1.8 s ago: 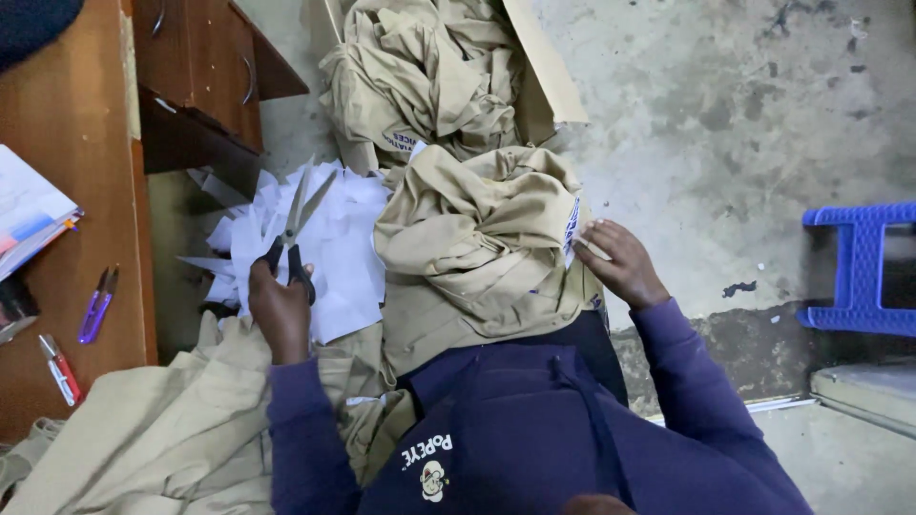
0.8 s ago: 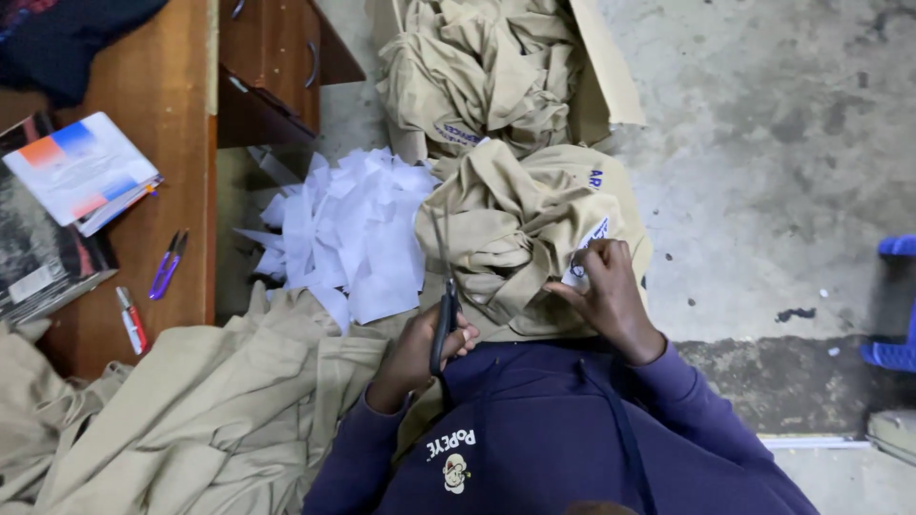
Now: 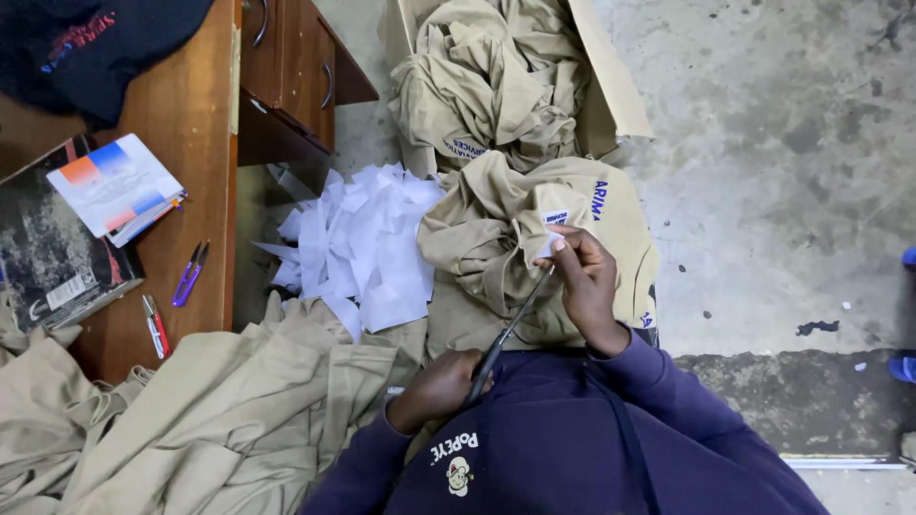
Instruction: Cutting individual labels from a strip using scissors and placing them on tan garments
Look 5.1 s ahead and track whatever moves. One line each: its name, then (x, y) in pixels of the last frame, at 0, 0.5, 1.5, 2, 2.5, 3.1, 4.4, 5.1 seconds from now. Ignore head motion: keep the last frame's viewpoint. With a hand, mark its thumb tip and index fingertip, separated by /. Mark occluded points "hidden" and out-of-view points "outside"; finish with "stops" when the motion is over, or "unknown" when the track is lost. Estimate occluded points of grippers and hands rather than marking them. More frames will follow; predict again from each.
black-handled scissors: (501, 339) (512, 325) (543, 217) (426, 249) (409, 398) (525, 263) (378, 201) (452, 210)
tan embroidered shirt: (494, 236) (467, 245) (489, 238) (424, 390) (391, 414) (328, 413) stops
tan embroidered shirt: (615, 222) (615, 222) (615, 222) (615, 222) (615, 222) (555, 254) (512, 279) (532, 269)
left hand: (495, 377)/(482, 374) (513, 361)/(503, 354) (531, 235)/(520, 235) (460, 311)/(456, 293) (355, 451)/(339, 436) (536, 292)/(521, 272) (415, 225)/(404, 223) (473, 222)/(467, 221)
right hand: (559, 239)/(555, 256) (556, 246)/(553, 267) (606, 233)/(611, 235) (437, 353)/(423, 361) (470, 389)/(456, 392) (616, 252)/(617, 261) (626, 229)/(621, 247) (674, 231)/(679, 224)

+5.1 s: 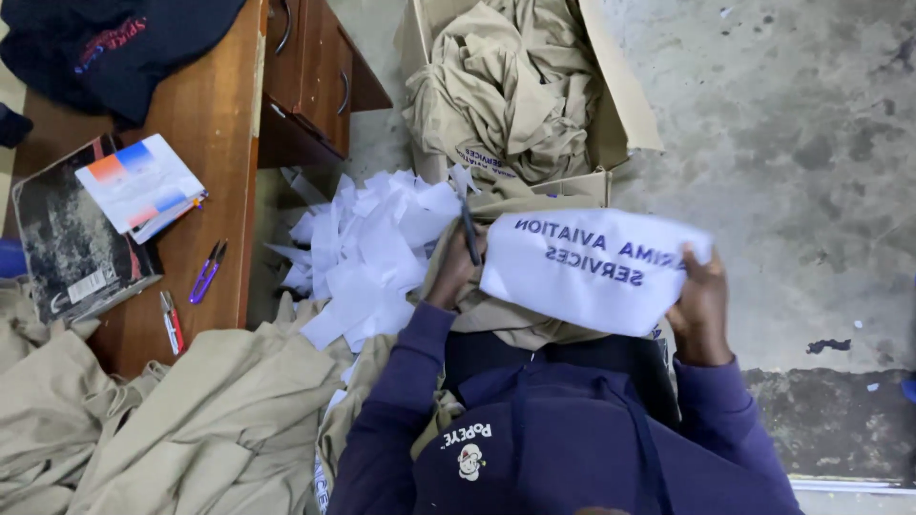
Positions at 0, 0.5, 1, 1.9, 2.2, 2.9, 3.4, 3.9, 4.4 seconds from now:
black-handled scissors: (467, 222) (482, 237) (392, 202) (466, 255) (465, 375) (464, 342) (467, 313) (417, 245) (461, 254)
tan embroidered shirt: (551, 279) (561, 280) (542, 273) (533, 257) (505, 258) (484, 264) (490, 276) (495, 265) (486, 263)
white backing strip: hidden hidden hidden (566, 221) (510, 207) (471, 226) (478, 253) (492, 268) (484, 264)
left hand: (487, 234)/(480, 233) (505, 256)/(493, 244) (443, 235)/(440, 224) (489, 296)/(483, 303) (466, 420)/(450, 429) (484, 379)/(482, 395) (480, 343)/(495, 358) (437, 267)/(456, 275) (497, 284)/(484, 278)
right hand: (687, 247)/(692, 240) (700, 293)/(683, 279) (609, 312)/(607, 300) (581, 276)/(575, 265) (513, 253)/(507, 251) (471, 298)/(483, 315) (508, 337)/(519, 352) (536, 350)/(523, 350) (495, 337)/(506, 349)

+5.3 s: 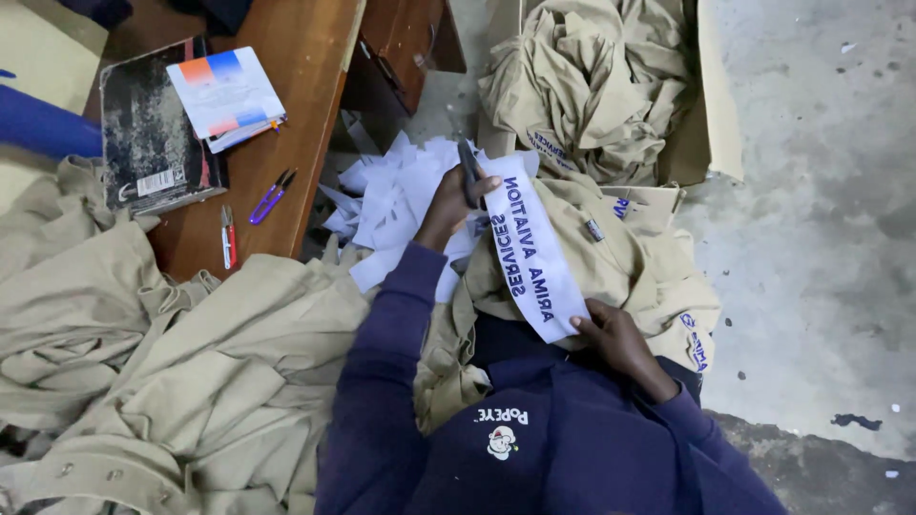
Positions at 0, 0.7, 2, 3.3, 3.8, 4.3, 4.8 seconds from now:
black-handled scissors: (468, 162) (481, 213) (531, 316) (515, 225) (572, 205) (565, 300) (553, 251)
tan embroidered shirt: (558, 257) (595, 256) (580, 258) (600, 268) (597, 271) (617, 261) (602, 255)
left hand: (497, 179)/(482, 176) (533, 242)/(516, 244) (525, 368)/(511, 365) (519, 264)/(512, 239) (552, 234)/(544, 209) (585, 323)/(573, 309) (529, 285)/(526, 275)
right hand: (575, 316)/(578, 315) (592, 278)/(598, 268) (577, 276)/(570, 298) (552, 298)/(561, 304) (643, 323)/(668, 315) (725, 147)/(722, 148) (583, 251)/(584, 258)

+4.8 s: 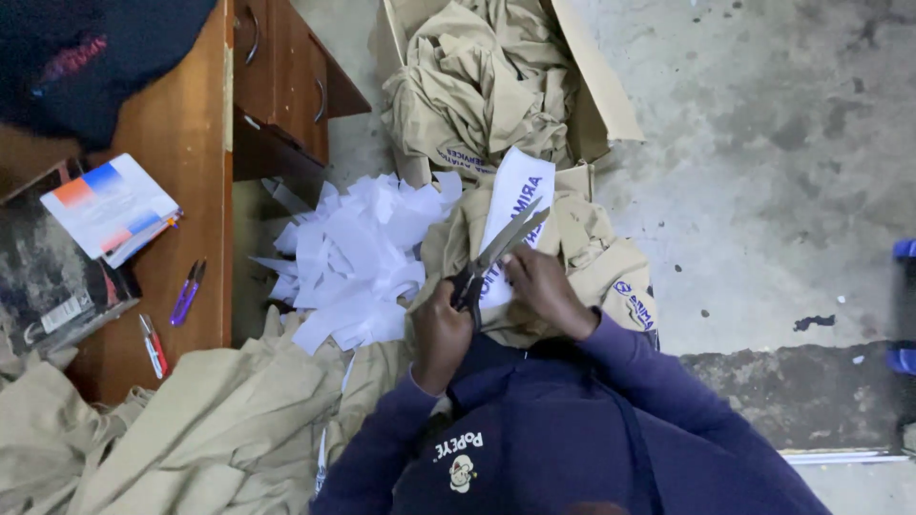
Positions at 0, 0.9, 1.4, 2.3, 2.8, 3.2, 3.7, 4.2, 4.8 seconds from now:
black-handled scissors: (478, 267) (470, 389) (478, 347) (501, 320) (519, 305) (523, 305) (514, 308) (504, 336) (508, 291)
tan embroidered shirt: (522, 257) (506, 262) (500, 261) (493, 258) (502, 254) (497, 262) stops
white backing strip: hidden hidden hidden (530, 262) (565, 264) (562, 280) (556, 289) (518, 305) (527, 318)
left hand: (466, 307)/(461, 298) (464, 421)/(452, 422) (474, 382)/(452, 394) (507, 360)/(511, 361) (509, 363)/(506, 357) (506, 349)/(500, 340) (492, 350)/(482, 335) (499, 364)/(487, 370) (533, 335)/(513, 303)
right hand: (504, 260)/(509, 265) (534, 256)/(533, 261) (523, 286)/(529, 291) (525, 337)/(529, 332) (548, 289)/(550, 287) (537, 311)/(536, 298) (557, 300)/(557, 284) (529, 317)/(537, 312) (536, 321)/(533, 315)

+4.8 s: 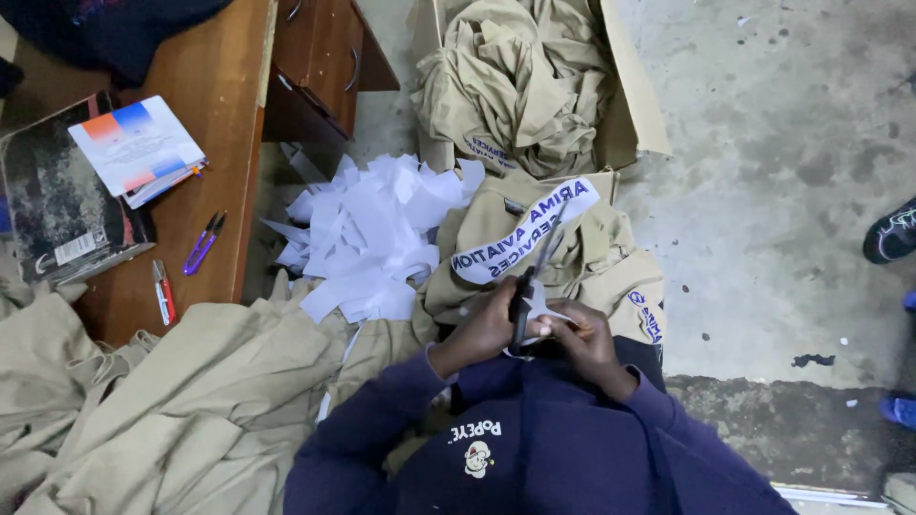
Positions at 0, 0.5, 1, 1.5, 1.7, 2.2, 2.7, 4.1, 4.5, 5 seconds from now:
black-handled scissors: (528, 282) (405, 189) (502, 238) (495, 200) (510, 226) (493, 262) (413, 369) (468, 172) (464, 168) (633, 299)
tan embroidered shirt: (518, 250) (526, 258) (559, 262) (542, 265) (540, 266) (441, 324) (404, 339) (422, 307) stops
tan embroidered shirt: (627, 298) (627, 298) (627, 298) (627, 298) (627, 298) (627, 298) (627, 298) (567, 263) (567, 261) (600, 284)
white backing strip: (541, 312) (417, 211) hidden hidden hidden hidden hidden hidden hidden hidden
left hand: (548, 329)/(530, 295) (402, 235)/(382, 212) (518, 259)/(504, 243) (523, 232)/(498, 191) (524, 233)/(523, 217) (523, 286)/(512, 266) (432, 374)/(407, 356) (492, 226)/(481, 208) (502, 221)/(492, 207) (629, 356)/(619, 336)
right hand: (548, 316)/(546, 310) (572, 248)/(595, 220) (671, 209)/(656, 190) (567, 253)/(546, 235) (560, 251)/(552, 225) (478, 371)/(450, 325) (473, 410)/(461, 422) (612, 247)/(596, 243) (619, 239)/(614, 234) (592, 274)/(576, 277)

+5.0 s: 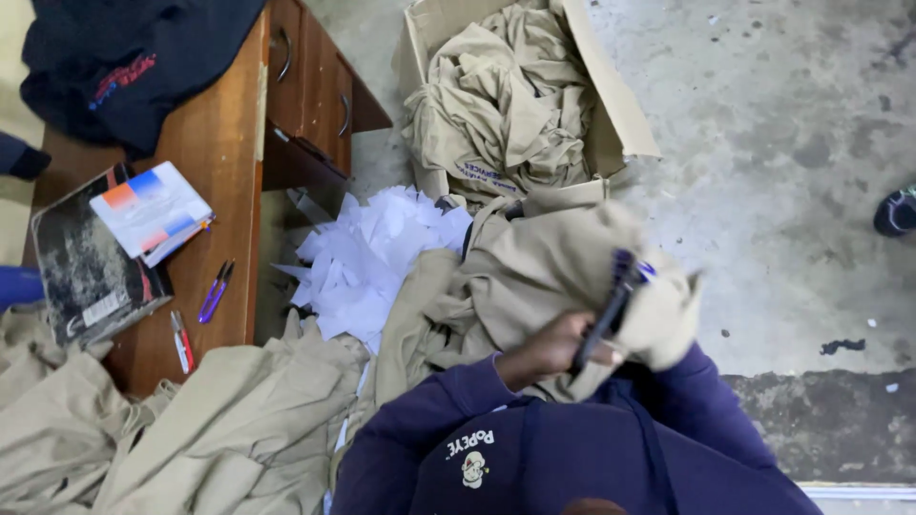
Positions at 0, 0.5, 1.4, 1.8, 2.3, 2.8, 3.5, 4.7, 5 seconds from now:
black-handled scissors: (618, 298) (480, 218) (503, 237) (434, 220) (479, 256) (513, 262) (438, 230) (509, 232) (515, 230)
tan embroidered shirt: (565, 286) (572, 278) (539, 296) (530, 294) (520, 275) (539, 264) (531, 255) (519, 267) (518, 271)
left hand: (621, 354)/(611, 336) (497, 252)/(487, 242) (519, 267)/(521, 254) (477, 246)/(470, 240) (483, 256)/(473, 231) (529, 287)/(520, 281) (488, 250)/(479, 244) (546, 267)/(528, 254) (549, 267)/(533, 253)
right hand: (574, 279)/(560, 284) (589, 277)/(573, 277) (590, 280)/(603, 276) (616, 251)/(619, 262) (689, 226)/(708, 249) (671, 173)/(680, 180) (534, 251)/(498, 260) (533, 260)/(544, 263) (534, 267)/(548, 265)

